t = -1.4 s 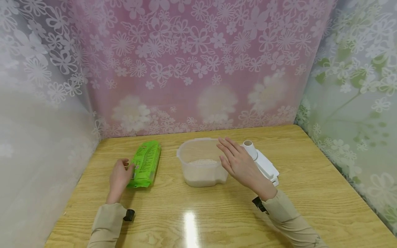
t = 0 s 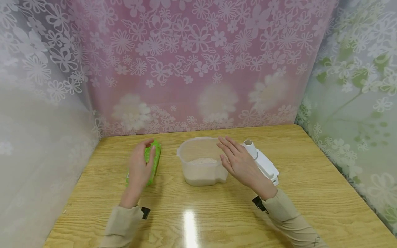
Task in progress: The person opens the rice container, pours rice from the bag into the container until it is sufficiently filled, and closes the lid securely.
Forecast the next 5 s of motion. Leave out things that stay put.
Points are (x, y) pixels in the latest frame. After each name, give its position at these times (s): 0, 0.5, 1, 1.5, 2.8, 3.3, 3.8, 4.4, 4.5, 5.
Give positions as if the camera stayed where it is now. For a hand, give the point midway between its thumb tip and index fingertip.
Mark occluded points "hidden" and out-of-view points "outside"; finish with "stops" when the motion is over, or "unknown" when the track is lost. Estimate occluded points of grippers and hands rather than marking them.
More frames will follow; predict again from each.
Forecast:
white lid with conical cap: (261, 161) (261, 161) (261, 161) (261, 161) (261, 161) (261, 161) (261, 161) (261, 161) (261, 161) (247, 163)
left hand: (159, 144) (175, 142) (190, 145) (196, 148) stops

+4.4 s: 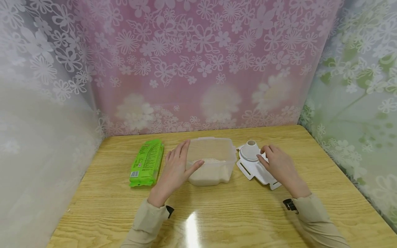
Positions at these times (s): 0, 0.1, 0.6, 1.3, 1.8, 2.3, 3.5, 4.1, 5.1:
white lid with conical cap: (256, 163) (256, 163) (256, 163) (256, 162) (257, 154) (261, 145) (235, 145) (222, 148) (211, 148)
right hand: (263, 156) (264, 158) (267, 165) (270, 162) (271, 153) (276, 144) (252, 142) (239, 146) (227, 143)

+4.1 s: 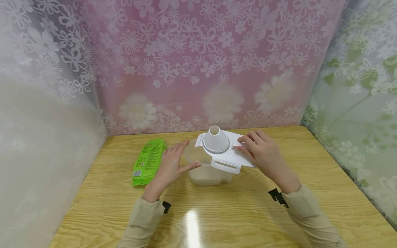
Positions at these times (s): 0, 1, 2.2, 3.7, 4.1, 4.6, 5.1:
white lid with conical cap: (225, 148) (214, 148) (208, 149) stops
left hand: (198, 152) (198, 150) (189, 151) (198, 148) (192, 156) stops
right hand: (242, 146) (230, 143) (220, 144) (216, 148) stops

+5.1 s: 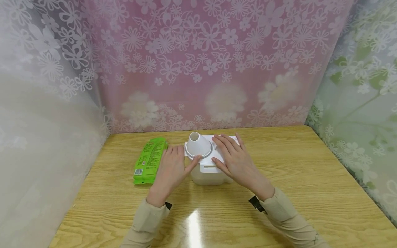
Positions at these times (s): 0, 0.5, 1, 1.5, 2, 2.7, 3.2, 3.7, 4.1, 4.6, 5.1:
right hand: (217, 148) (217, 149) (217, 148) (217, 148) (217, 148) (239, 143) (245, 156) (245, 154) (245, 155) (242, 154) (238, 142)

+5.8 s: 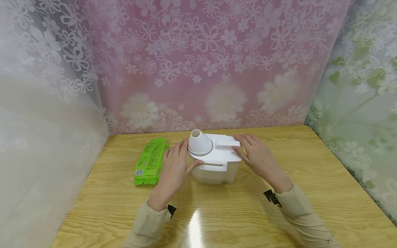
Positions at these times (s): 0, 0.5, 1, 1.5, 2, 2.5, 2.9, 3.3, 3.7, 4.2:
clear plastic rice container: (213, 176) (215, 176) (215, 177) (217, 178) (218, 180) (216, 182) stops
left hand: (200, 150) (199, 148) (200, 149) (211, 156) (208, 153) (204, 153) stops
right hand: (236, 142) (241, 150) (242, 145) (240, 144) (239, 150) (237, 156) (237, 161) (236, 159) stops

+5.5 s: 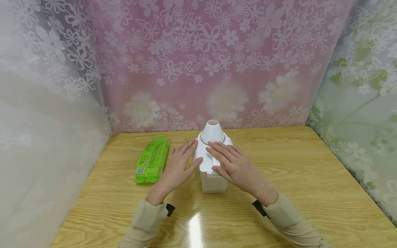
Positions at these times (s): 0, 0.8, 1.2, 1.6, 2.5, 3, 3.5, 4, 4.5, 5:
left hand: (204, 149) (203, 162) (202, 163) (202, 163) (202, 163) (204, 163) (203, 163) (202, 158) (207, 149) (209, 152)

